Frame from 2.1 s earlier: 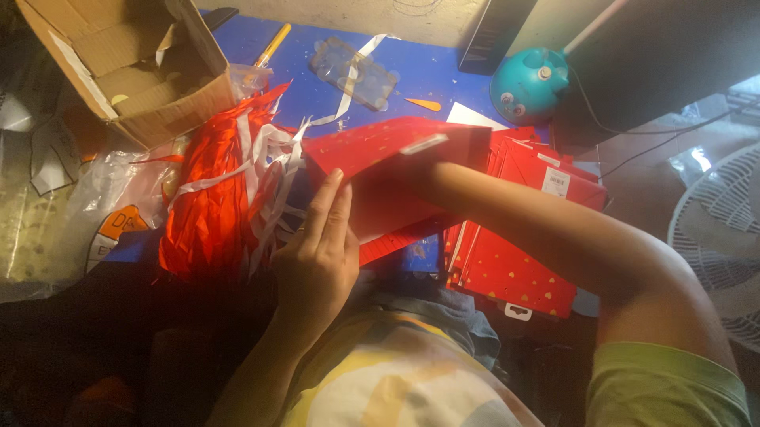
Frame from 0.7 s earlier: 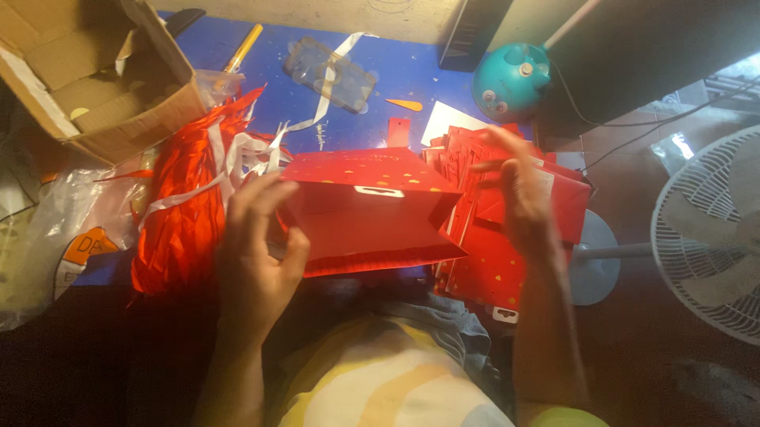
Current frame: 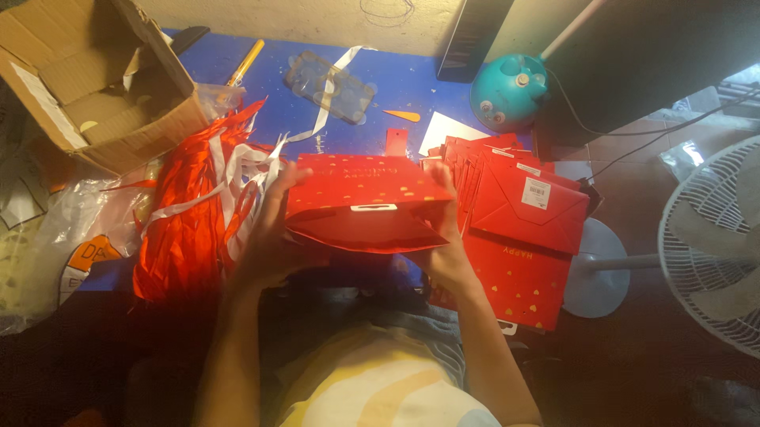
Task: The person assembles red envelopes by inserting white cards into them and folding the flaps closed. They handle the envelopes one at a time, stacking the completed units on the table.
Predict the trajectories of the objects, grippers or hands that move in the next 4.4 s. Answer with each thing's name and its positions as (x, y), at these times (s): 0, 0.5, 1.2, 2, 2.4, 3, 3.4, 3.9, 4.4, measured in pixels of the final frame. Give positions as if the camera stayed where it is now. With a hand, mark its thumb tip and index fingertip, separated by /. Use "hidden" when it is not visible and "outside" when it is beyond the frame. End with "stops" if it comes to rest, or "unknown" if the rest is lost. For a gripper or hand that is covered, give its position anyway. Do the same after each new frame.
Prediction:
red gift bag with gold hearts: (368, 202) (354, 212) (417, 242) (487, 241) (469, 233) (454, 220) (467, 218) (500, 218) (398, 211)
stack of flat red gift bags: (508, 231) (508, 231) (508, 231) (508, 231) (482, 226) (464, 227) (470, 226) (499, 225) (516, 216)
left hand: (324, 263)/(288, 170) (303, 213)/(310, 195) (337, 221)/(353, 213) (458, 253)/(438, 187) (442, 243)/(401, 194) (430, 238)/(395, 192) (450, 224)/(422, 188) (465, 237)/(429, 184) (344, 255)/(337, 258)
right hand: (392, 240)/(445, 166) (392, 233)/(392, 201) (480, 237)/(486, 219) (520, 254)/(559, 240) (503, 241)/(541, 222) (483, 225)/(519, 196) (502, 211)/(525, 195) (537, 215)/(563, 185) (466, 188)/(437, 140)

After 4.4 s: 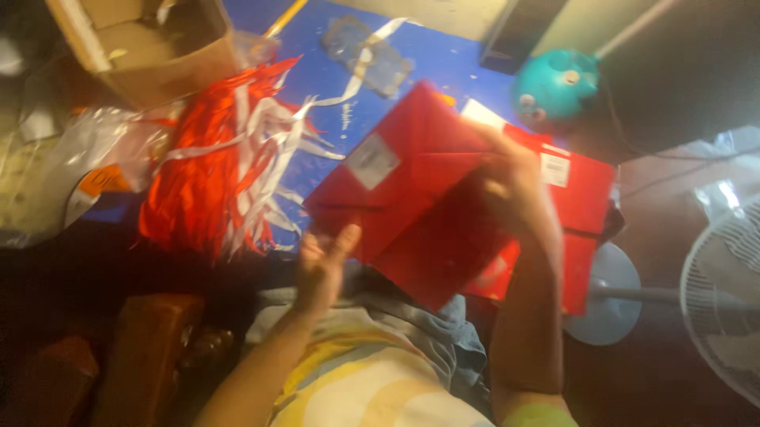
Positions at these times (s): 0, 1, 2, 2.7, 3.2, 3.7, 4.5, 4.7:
red gift bag with gold hearts: (416, 196) (365, 201) (374, 199) (378, 199) (374, 197) (370, 203) stops
left hand: (353, 233)/(345, 234) (359, 204)/(349, 167) (369, 224)/(368, 171) (373, 226)/(371, 174) (363, 225)/(358, 171) (365, 263)/(355, 221) stops
right hand: (491, 183)/(470, 128) (374, 221)/(364, 187) (384, 294)/(379, 288) (381, 298)/(389, 306) (402, 216)/(405, 215) (393, 217)/(386, 214) (382, 220)/(381, 214) (384, 220)/(381, 213)

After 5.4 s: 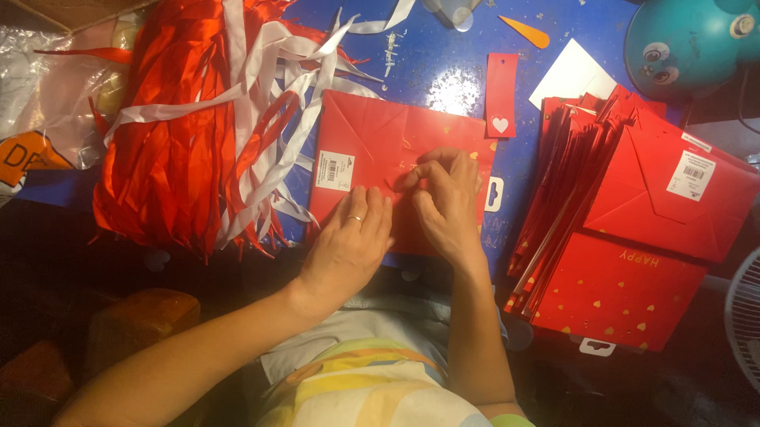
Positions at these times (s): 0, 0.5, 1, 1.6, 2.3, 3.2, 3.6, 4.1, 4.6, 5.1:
left hand: (390, 242)/(384, 194) (390, 242)/(383, 194) (391, 241)/(383, 194) (390, 242)/(383, 194) (391, 241)/(383, 194) (373, 218)/(380, 182) (378, 211)/(387, 177) (391, 239)/(402, 181) (388, 226)/(389, 215) (386, 226)/(405, 203)
right hand: (421, 192)/(412, 184) (419, 192)/(413, 183) (421, 192)/(413, 183) (418, 191)/(412, 183) (414, 188)/(410, 180) (396, 202)/(402, 162) (430, 184)/(469, 146) (462, 172)/(479, 152) (481, 189)/(528, 146) (508, 212)/(509, 191)

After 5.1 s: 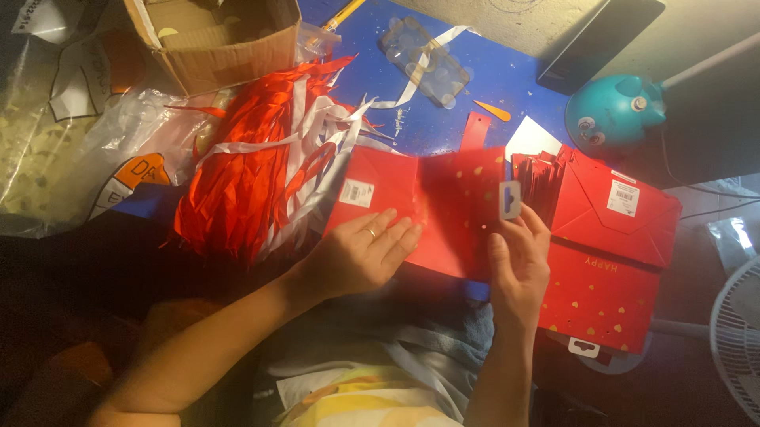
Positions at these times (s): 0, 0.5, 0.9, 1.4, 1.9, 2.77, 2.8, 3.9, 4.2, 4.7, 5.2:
red gift bag with gold hearts: (416, 211) (393, 195) (407, 188) (383, 207) (274, 149) (263, 160) stops
red gift bag with gold hearts: (603, 255) (603, 255) (603, 255) (603, 255) (603, 255) (603, 255) (603, 255) (589, 246) (584, 243) (405, 186) (388, 168)
left hand: (396, 248)/(412, 227) (398, 235)/(405, 215) (404, 254)/(416, 232) (401, 260)/(422, 236) (339, 225)/(342, 200) (378, 250)/(392, 230) (395, 256)/(409, 237) (514, 305)/(518, 291) (516, 289)/(524, 278) (370, 275)/(372, 259) (358, 254)/(369, 223)
right hand: (496, 239)/(494, 223) (466, 240)/(466, 219) (462, 238)/(461, 215) (452, 244)/(448, 227) (403, 203)/(401, 173) (440, 290)/(430, 276) (448, 293)/(439, 280) (612, 329)/(626, 310) (611, 328)/(613, 301) (461, 223)/(467, 191) (445, 292)/(437, 284)

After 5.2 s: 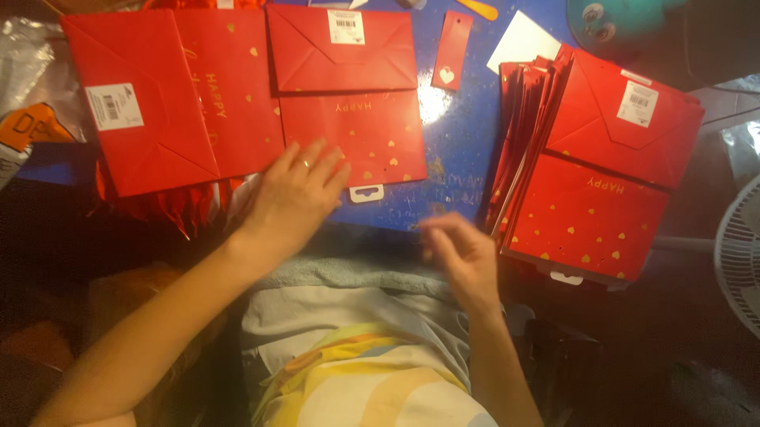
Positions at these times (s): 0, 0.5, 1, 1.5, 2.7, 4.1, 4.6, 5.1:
red gift bag with gold hearts: (348, 97) (360, 111) (362, 114) (364, 124) (373, 129) stops
left hand: (332, 202)/(339, 165) (374, 200)/(368, 188) (325, 146)/(334, 109) (344, 168)/(339, 121) (356, 175)/(362, 140) (355, 181)/(363, 150) stops
right hand: (432, 233)/(423, 225) (405, 252)/(396, 245) (411, 245)/(412, 248) (418, 256)/(411, 254) (417, 147)/(403, 141) (400, 147)/(390, 143) (399, 148)/(390, 141) (402, 152)/(394, 136)

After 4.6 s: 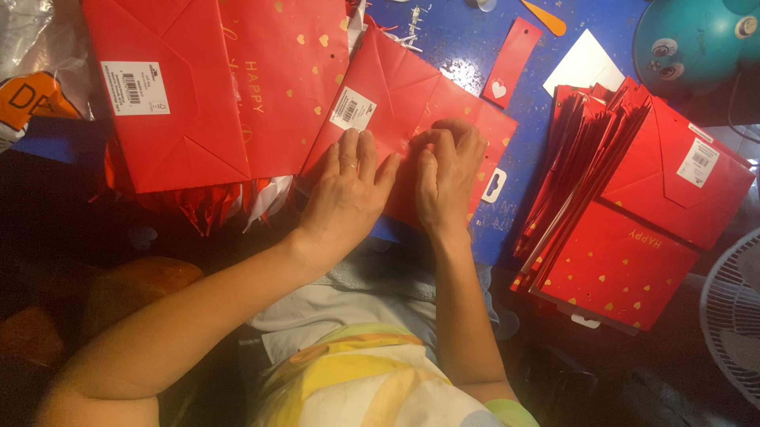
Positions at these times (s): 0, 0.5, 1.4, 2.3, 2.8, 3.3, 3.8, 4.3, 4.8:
red gift bag with gold hearts: (411, 136) (409, 137) (409, 134) (417, 142) (359, 55) (300, 97) stops
red gift bag with gold hearts: (647, 216) (647, 216) (647, 216) (647, 216) (647, 216) (647, 216) (647, 216) (622, 214) (638, 222)
left hand: (375, 181)/(389, 148) (374, 181)/(387, 148) (373, 177)/(388, 144) (382, 170)/(390, 144) (448, 274)/(469, 279) (395, 188)/(417, 125) (400, 179)/(399, 124) (561, 178)/(619, 90) (551, 176)/(631, 97)
right hand: (427, 152)/(418, 143) (430, 156)/(424, 138) (424, 163)/(408, 140) (484, 166)/(515, 133) (472, 103)/(485, 62) (424, 142)/(447, 97) (499, 223)/(514, 192) (520, 244)/(536, 220) (493, 235)/(520, 210)

